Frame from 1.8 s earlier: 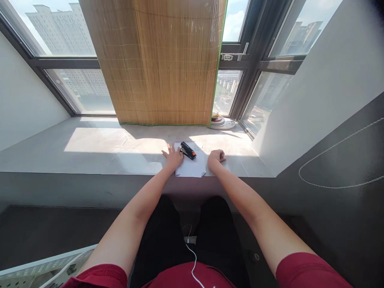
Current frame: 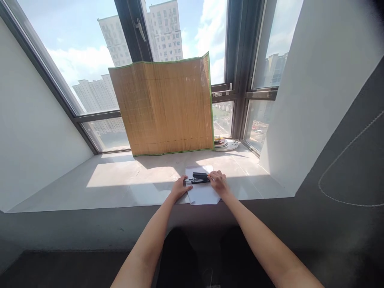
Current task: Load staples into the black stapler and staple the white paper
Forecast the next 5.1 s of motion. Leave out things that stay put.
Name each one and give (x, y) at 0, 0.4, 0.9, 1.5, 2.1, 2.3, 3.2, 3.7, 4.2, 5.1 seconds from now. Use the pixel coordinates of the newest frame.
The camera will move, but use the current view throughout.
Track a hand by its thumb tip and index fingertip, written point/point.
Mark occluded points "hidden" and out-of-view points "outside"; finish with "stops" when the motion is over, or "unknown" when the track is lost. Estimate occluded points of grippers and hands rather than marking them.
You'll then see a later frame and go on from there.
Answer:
black stapler: (200, 178) (200, 177) (174, 178) (187, 176) (204, 178) stops
left hand: (192, 187)/(188, 179) (182, 175)/(182, 174) (159, 177)/(169, 172) (165, 176)/(170, 174) (161, 184)/(164, 184) (166, 182)/(167, 180) (177, 178)/(174, 174) (173, 182)/(166, 178) (173, 182)/(167, 178) (177, 167)/(179, 166)
right hand: (209, 177)/(209, 180) (203, 181)/(201, 175) (179, 179)/(174, 179) (192, 177)/(185, 174) (200, 180)/(202, 175) (199, 176)/(200, 173) (213, 168)/(214, 170) (219, 159)/(220, 159) (222, 162)/(221, 163) (221, 173)/(221, 168)

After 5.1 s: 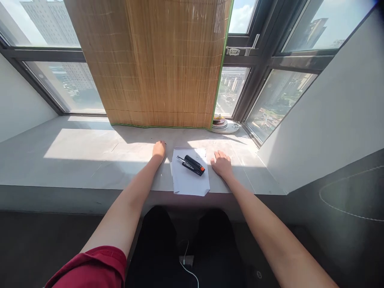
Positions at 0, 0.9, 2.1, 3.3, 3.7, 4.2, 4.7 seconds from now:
left hand: (163, 147)/(166, 146) (173, 159)/(176, 159) (179, 158)/(184, 159) (181, 161)/(184, 161) (182, 162)/(185, 162) (181, 161)/(184, 162) (180, 165)/(181, 159)
right hand: (213, 159)/(213, 153) (213, 159)/(214, 154) (214, 159)/(213, 156) (195, 167)/(194, 160) (193, 170)/(192, 161) (199, 167)/(198, 160) (186, 168)/(186, 161)

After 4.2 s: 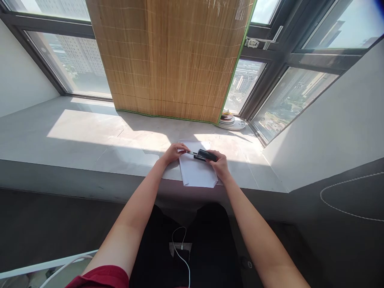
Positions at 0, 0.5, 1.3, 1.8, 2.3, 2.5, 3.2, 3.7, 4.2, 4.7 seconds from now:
black stapler: (206, 155) (196, 155) (225, 154) stops
left hand: (188, 152)/(190, 153) (187, 155)/(188, 149) (196, 143)/(197, 142) (201, 141)/(201, 142) (205, 143)/(206, 142) (209, 154)/(211, 154) (210, 164)/(217, 160) stops
right hand: (205, 158)/(205, 152) (194, 159)/(194, 151) (226, 155)/(223, 150) (227, 155)/(224, 147) stops

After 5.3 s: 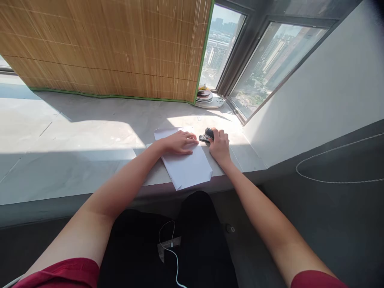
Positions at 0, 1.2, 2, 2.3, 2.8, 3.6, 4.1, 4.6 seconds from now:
black stapler: (208, 136) (196, 136) (179, 143) (177, 141) (206, 142) (200, 143) (140, 145) (137, 145)
white paper sheets: (185, 159) (182, 157) (182, 157) (181, 158) (207, 156) (202, 156) (142, 163) (142, 161)
left hand: (192, 153)/(199, 146) (134, 136)/(125, 129) (134, 137)/(125, 129) unknown
right hand: (212, 139)/(211, 130) (199, 140)/(198, 132) (205, 139)/(204, 148) (179, 146)/(177, 138) (223, 136)/(221, 142) (191, 126)/(190, 120) (137, 126)/(139, 119) unknown

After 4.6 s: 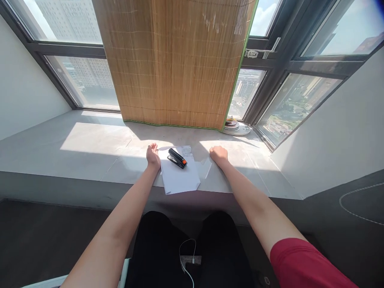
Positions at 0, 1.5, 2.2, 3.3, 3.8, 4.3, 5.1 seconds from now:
black stapler: (177, 158) (207, 155) (213, 162) (212, 163) (211, 162) (190, 171) (213, 163)
white paper sheets: (179, 170) (207, 169) stops
left hand: (149, 146)/(154, 142) (179, 152)/(180, 152) (194, 167)/(195, 164) (190, 170)/(193, 161) (190, 164)/(192, 157) (166, 160)/(179, 152) (166, 160)/(177, 151)

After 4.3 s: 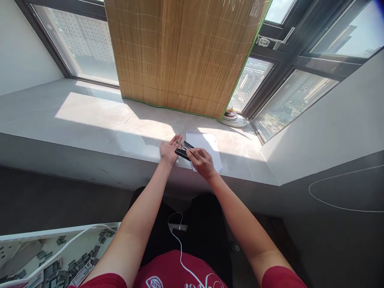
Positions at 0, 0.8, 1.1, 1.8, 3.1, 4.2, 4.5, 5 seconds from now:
black stapler: (186, 152) (207, 148) stops
left hand: (163, 141)/(177, 135) (163, 141)/(175, 134) (167, 141)/(177, 135) (169, 140)/(178, 138) (177, 140)/(179, 142) (181, 137)/(182, 135) (183, 138)/(185, 137) (185, 134)/(183, 131)
right hand: (191, 155)/(184, 153) (204, 148)/(210, 147) (174, 151)/(172, 151) (175, 149)/(172, 147) unknown

